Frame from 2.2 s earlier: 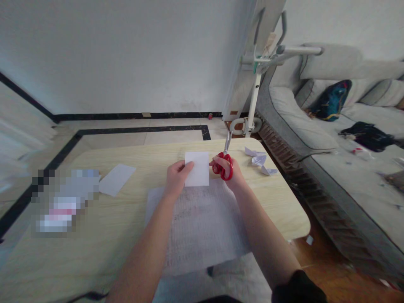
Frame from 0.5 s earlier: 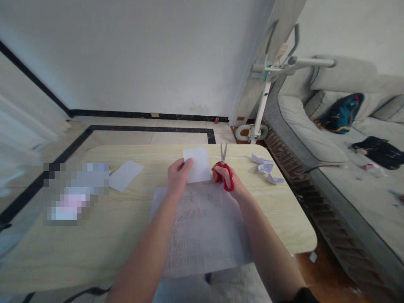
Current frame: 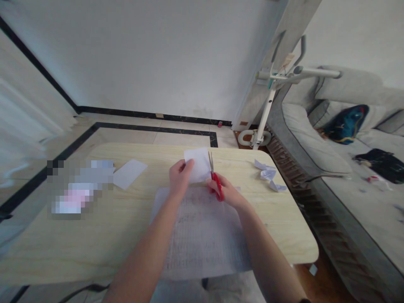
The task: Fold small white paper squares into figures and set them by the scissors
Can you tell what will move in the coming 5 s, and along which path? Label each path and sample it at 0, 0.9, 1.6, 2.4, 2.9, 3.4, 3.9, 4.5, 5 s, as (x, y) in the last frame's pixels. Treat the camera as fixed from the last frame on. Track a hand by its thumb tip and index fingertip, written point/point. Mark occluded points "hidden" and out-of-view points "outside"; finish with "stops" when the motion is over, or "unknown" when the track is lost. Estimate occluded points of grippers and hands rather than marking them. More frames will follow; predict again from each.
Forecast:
small white paper square: (198, 165) (198, 164) (214, 168) (209, 165) (201, 163) (199, 169) (200, 170) (204, 170) (209, 161)
red-handled scissors: (215, 178) (222, 172) (238, 167) (230, 168) (229, 170) (228, 172) (224, 175) (231, 170) (233, 169)
left hand: (194, 162)/(192, 170) (194, 161)/(193, 168) (205, 170)/(205, 170) (206, 166)/(205, 166) (196, 163)/(195, 164) (197, 164)/(195, 163) (198, 164)/(196, 165) (202, 165)/(201, 169) (204, 178)/(209, 162)
right hand: (206, 180)/(210, 187) (212, 174)/(213, 175) (227, 166)/(228, 169) (219, 171)/(220, 170) (219, 170)/(220, 174) (220, 171)/(216, 173) (216, 177)/(214, 180) (220, 171)/(218, 170) (226, 165)/(221, 171)

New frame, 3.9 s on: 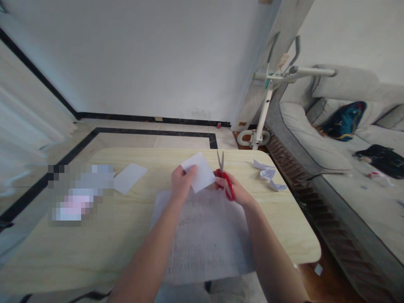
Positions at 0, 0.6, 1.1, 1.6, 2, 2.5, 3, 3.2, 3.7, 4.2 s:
small white paper square: (199, 172) (203, 172) (208, 163) (206, 162) (195, 160) (187, 159) (187, 159) (186, 159) (194, 175) (206, 181)
red-handled scissors: (223, 176) (229, 171) (232, 170) (226, 172) (219, 175) (207, 186) (205, 188) (205, 188) (220, 174) (221, 174)
left hand: (197, 167)/(195, 167) (201, 167)/(200, 171) (203, 180)/(207, 164) (202, 167)/(201, 161) (196, 165)/(196, 166) (189, 162)/(188, 163) (188, 162)/(187, 163) (187, 161)/(187, 162) (194, 170)/(196, 166) (204, 169)/(204, 169)
right hand: (216, 179)/(214, 181) (219, 172)/(217, 172) (225, 166)/(220, 172) (215, 174)/(217, 175) (211, 176)/(212, 186) (199, 194)/(200, 199) (196, 195)/(201, 204) (197, 195)/(201, 203) (212, 172)/(210, 180) (211, 178)/(214, 179)

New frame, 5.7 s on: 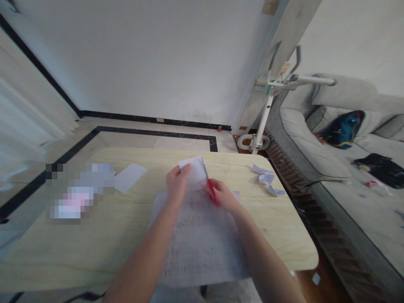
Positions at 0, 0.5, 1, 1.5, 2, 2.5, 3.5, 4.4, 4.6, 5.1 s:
red-handled scissors: (210, 184) (211, 184) (211, 184) (211, 184) (212, 182) (211, 183) (210, 182) (211, 182) (212, 181) (217, 179)
right hand: (204, 183)/(204, 192) (204, 182)/(205, 191) (204, 182)/(205, 192) (204, 182)/(206, 192) (208, 180)/(208, 191) (206, 182)/(203, 190) (205, 182)/(203, 190) (206, 180)/(205, 190) (204, 183)/(207, 189) (210, 179)/(211, 186)

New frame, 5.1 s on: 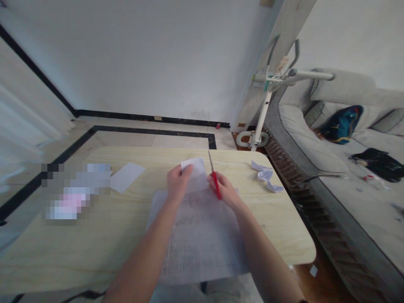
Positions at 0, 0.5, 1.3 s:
right hand: (207, 177)/(209, 184) (205, 179)/(204, 185) (204, 179)/(202, 187)

